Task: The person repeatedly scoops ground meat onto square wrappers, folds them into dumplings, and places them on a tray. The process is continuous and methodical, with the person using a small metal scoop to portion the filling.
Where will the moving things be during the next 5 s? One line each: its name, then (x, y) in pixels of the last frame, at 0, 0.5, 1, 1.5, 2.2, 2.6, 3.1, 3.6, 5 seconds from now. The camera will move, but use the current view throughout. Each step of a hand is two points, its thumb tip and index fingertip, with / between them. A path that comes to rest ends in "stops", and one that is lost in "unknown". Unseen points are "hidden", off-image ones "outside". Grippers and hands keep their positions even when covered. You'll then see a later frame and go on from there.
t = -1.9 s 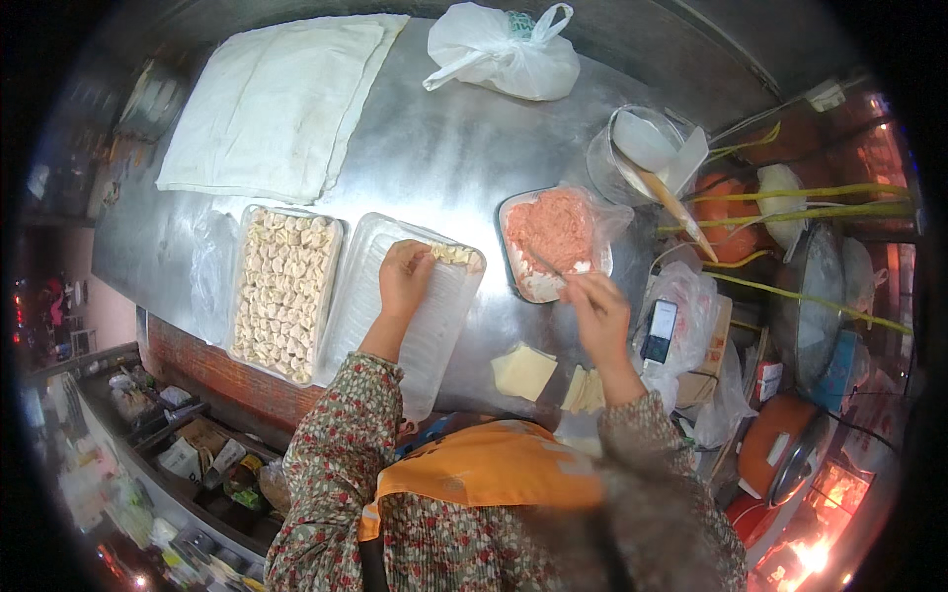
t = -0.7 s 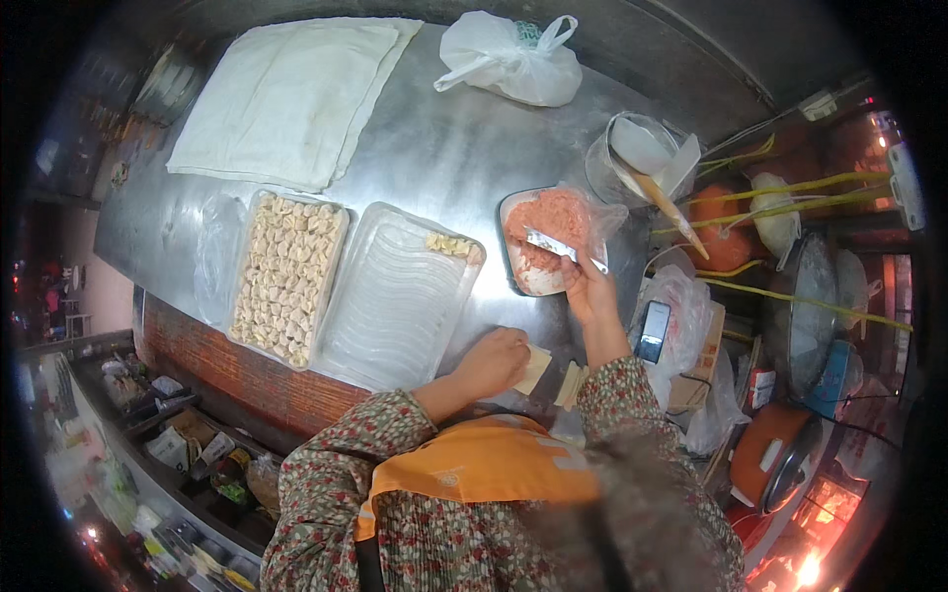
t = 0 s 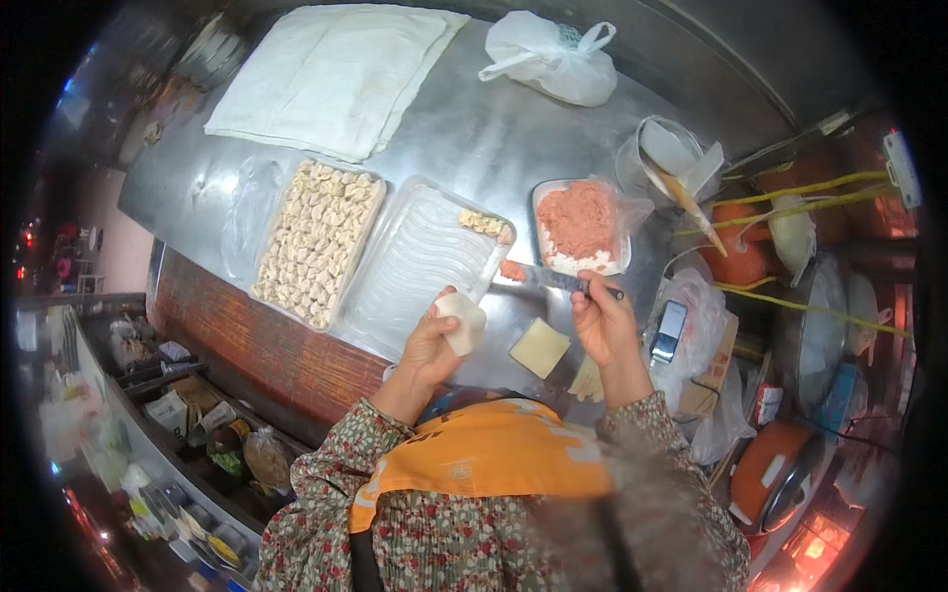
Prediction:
small flat metal spatula: (563, 281) (510, 309) (459, 329) (465, 327) (515, 271) (546, 271) (575, 227) (567, 233) (606, 254)
square dumpling wrapper: (461, 321) (454, 306) (447, 289) (431, 295) (440, 212) (450, 211) stops
left hand: (453, 323)/(453, 287) (443, 292)/(467, 272) (415, 272)/(453, 258) (413, 260)/(431, 260) (435, 206)/(447, 214) (450, 224)/(444, 205) (450, 222)/(451, 211) (513, 307)/(520, 296) (530, 336)/(531, 316)
right hand: (598, 279)/(584, 272) (558, 331)/(546, 320) (498, 379)/(481, 364) (497, 371)/(484, 357) (536, 299)/(531, 285) (564, 293)/(558, 283) (583, 241)/(582, 231) (572, 236)/(569, 231) (630, 262)/(621, 253)

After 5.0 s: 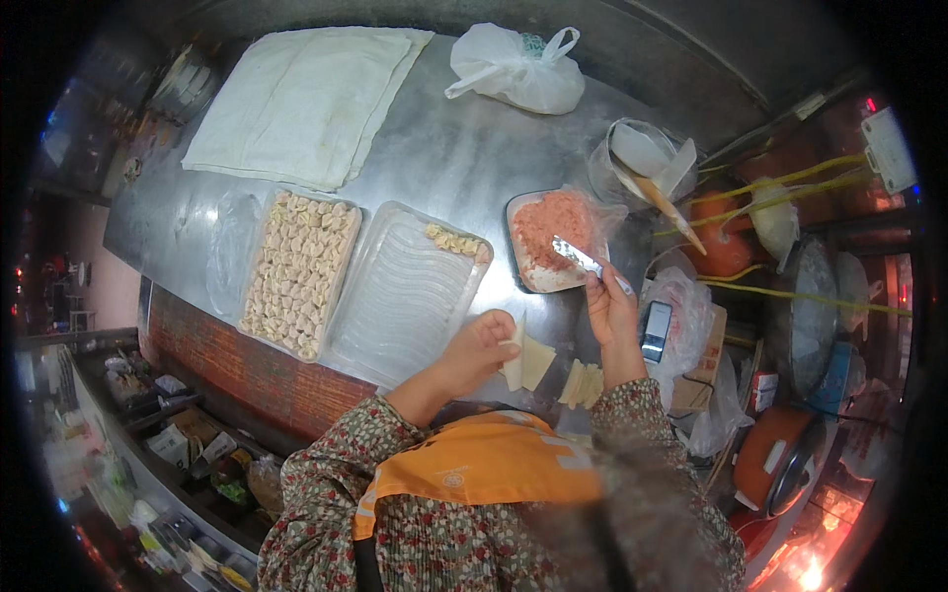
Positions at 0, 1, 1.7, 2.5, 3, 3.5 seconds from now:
small flat metal spatula: (585, 262) (498, 314) (471, 368) (486, 301) (510, 284) (542, 251)
square dumpling wrapper: (514, 352) (452, 316) (416, 317) (403, 244) (409, 228) (419, 229)
left hand: (514, 352)/(513, 332) (417, 286)/(466, 262) (386, 271)/(430, 263) (398, 225)/(409, 232) (415, 240)/(412, 225) (419, 242)/(413, 232)
right hand: (609, 268)/(600, 259) (536, 352)/(528, 341) (513, 402)/(501, 393) (502, 320)/(495, 307) (530, 306)/(525, 295) (561, 268)/(558, 258)

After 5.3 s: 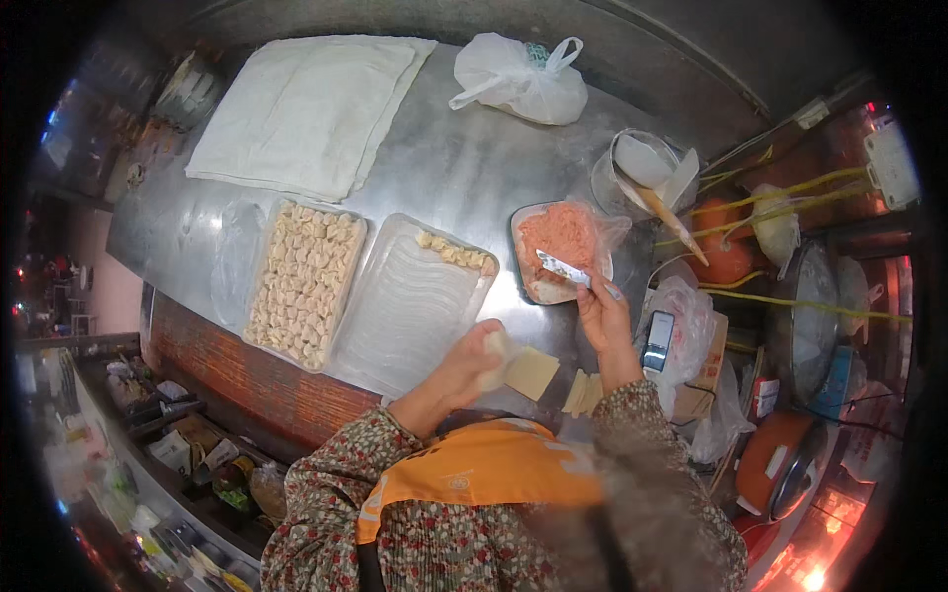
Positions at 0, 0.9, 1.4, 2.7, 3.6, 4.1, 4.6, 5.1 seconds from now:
small flat metal spatula: (570, 272) (481, 343) (478, 389) (497, 307) (553, 255) (547, 236) (551, 253) (584, 262)
square dumpling wrapper: (496, 360) (460, 325) (420, 325) (405, 234) (413, 231) stops
square dumpling wrapper: (532, 373) (532, 373) (532, 373) (532, 373) (532, 373) (532, 373) (539, 375) (544, 358)
left hand: (499, 357)/(502, 335) (424, 296)/(472, 282) (371, 290)/(426, 281) (404, 247)/(404, 230) (419, 263)/(418, 244) (527, 366)/(526, 363) (533, 369)/(532, 364) (536, 367)/(536, 365)
right hand: (597, 276)/(587, 270) (516, 389)/(504, 378) (519, 419)/(502, 414) (522, 328)/(515, 317) (567, 267)/(565, 258) (554, 235)/(555, 230) (558, 253)/(555, 247) (606, 268)/(599, 261)

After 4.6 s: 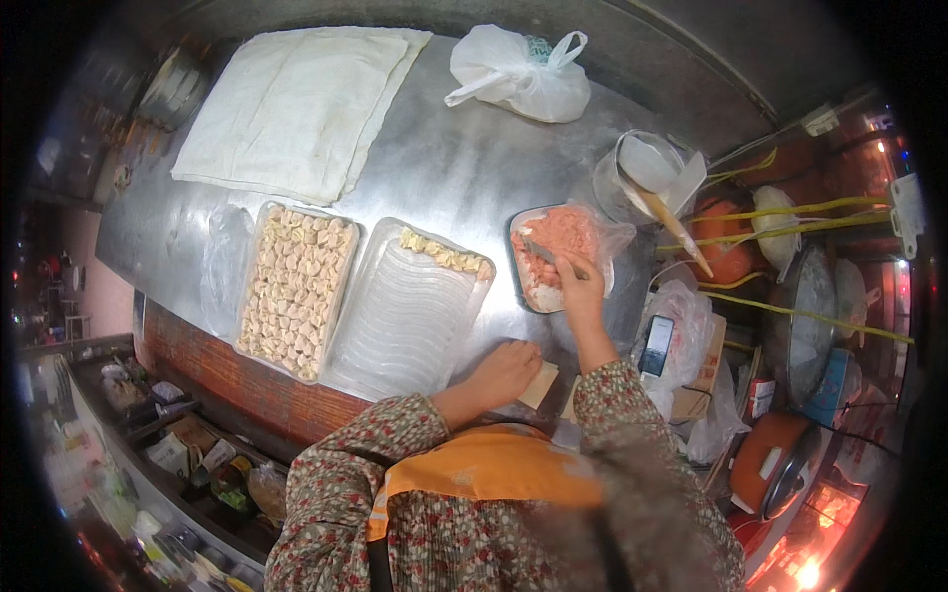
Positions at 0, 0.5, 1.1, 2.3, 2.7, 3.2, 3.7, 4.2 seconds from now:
small flat metal spatula: (551, 258) (585, 267) (587, 292) (486, 373) (477, 374) (514, 329) (548, 258) (488, 374)
square dumpling wrapper: (538, 385) (544, 372) (459, 369) (439, 362) (443, 350) (440, 315) stops
left hand: (531, 375)/(530, 370) (535, 377)/(535, 375) (436, 342)/(452, 319) (406, 314)/(455, 302) (429, 304)/(460, 306) (409, 275)/(449, 269) (387, 278)/(435, 259) (419, 279)/(439, 262)
right hand: (558, 258)/(555, 251) (607, 274)/(600, 266) (622, 302)/(609, 291) (533, 409)/(520, 402) (526, 405)/(505, 400) (549, 356)/(531, 348) (565, 292)/(551, 277) (525, 411)/(513, 403)

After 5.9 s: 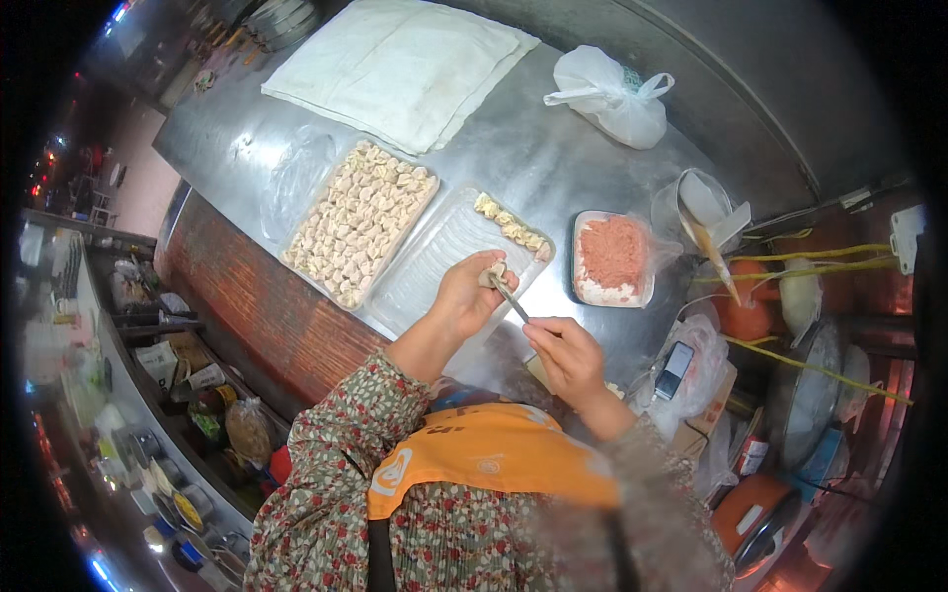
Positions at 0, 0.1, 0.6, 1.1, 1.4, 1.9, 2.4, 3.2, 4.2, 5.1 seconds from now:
small flat metal spatula: (514, 302) (510, 310) (551, 300) (562, 293) (560, 295) (619, 260) (610, 232) (612, 266) (596, 333) (467, 387)
square dumpling wrapper: (495, 275) (494, 283) (461, 206) (462, 196) (471, 198) stops
square dumpling wrapper: (536, 369) (536, 369) (536, 369) (536, 369) (536, 369) (536, 369) (536, 369) (566, 377) (492, 307) (447, 312)
left hand: (490, 251)/(497, 255) (490, 252)/(497, 267) (459, 192)/(466, 205) (460, 203)/(458, 194) (469, 206)/(468, 200) (503, 264)/(510, 249) (554, 354)/(549, 352) (562, 362)/(563, 358) (469, 307)/(489, 264) (402, 290)/(454, 272)
right hand: (533, 343)/(528, 328) (527, 343)/(522, 330) (572, 327)/(567, 316) (580, 321)/(578, 311) (581, 322)/(577, 311) (629, 278)/(628, 269) (620, 229)/(618, 225) (635, 277)/(630, 272) (647, 344)/(628, 331) (513, 435)/(496, 429)

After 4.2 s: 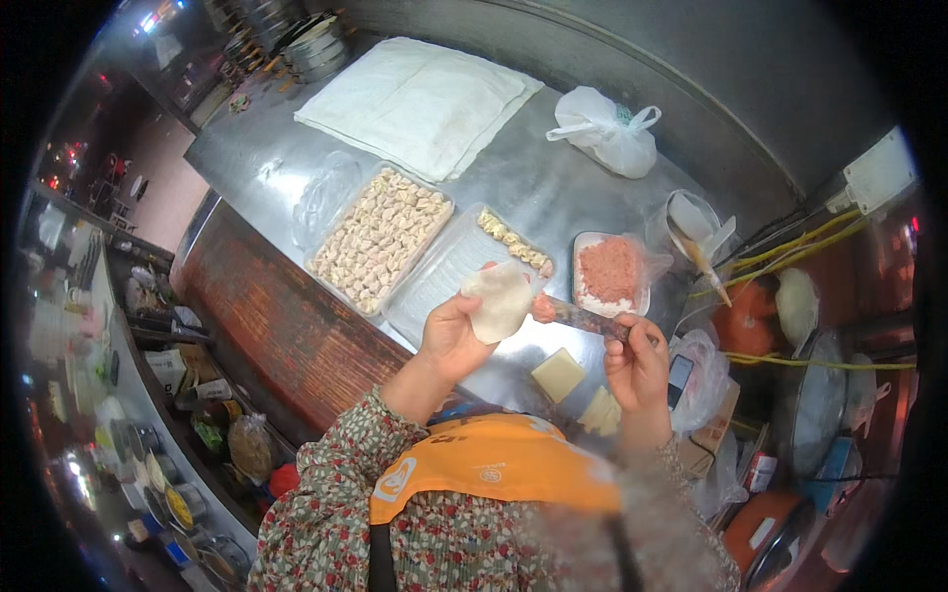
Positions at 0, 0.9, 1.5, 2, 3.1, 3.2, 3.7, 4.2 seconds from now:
small flat metal spatula: (592, 321) (476, 367) (494, 344) (542, 325) (588, 315) (592, 314) (607, 276) (596, 259)
square dumpling wrapper: (499, 300) (459, 307) (465, 309) (488, 286) (534, 285) (534, 284) stops
left hand: (479, 296)/(497, 263) (420, 284)/(466, 270) (452, 282)/(467, 280) (482, 265)/(489, 284) (529, 294)/(533, 281) (530, 290)/(534, 282) (539, 306)/(544, 300) (567, 365)/(560, 362)
right hand: (639, 327)/(621, 318) (518, 418)/(501, 406) (523, 387)/(513, 370) (561, 355)/(558, 344) (607, 342)/(602, 332) (609, 338)/(605, 330) (613, 290)/(614, 281) (604, 257)/(606, 256)

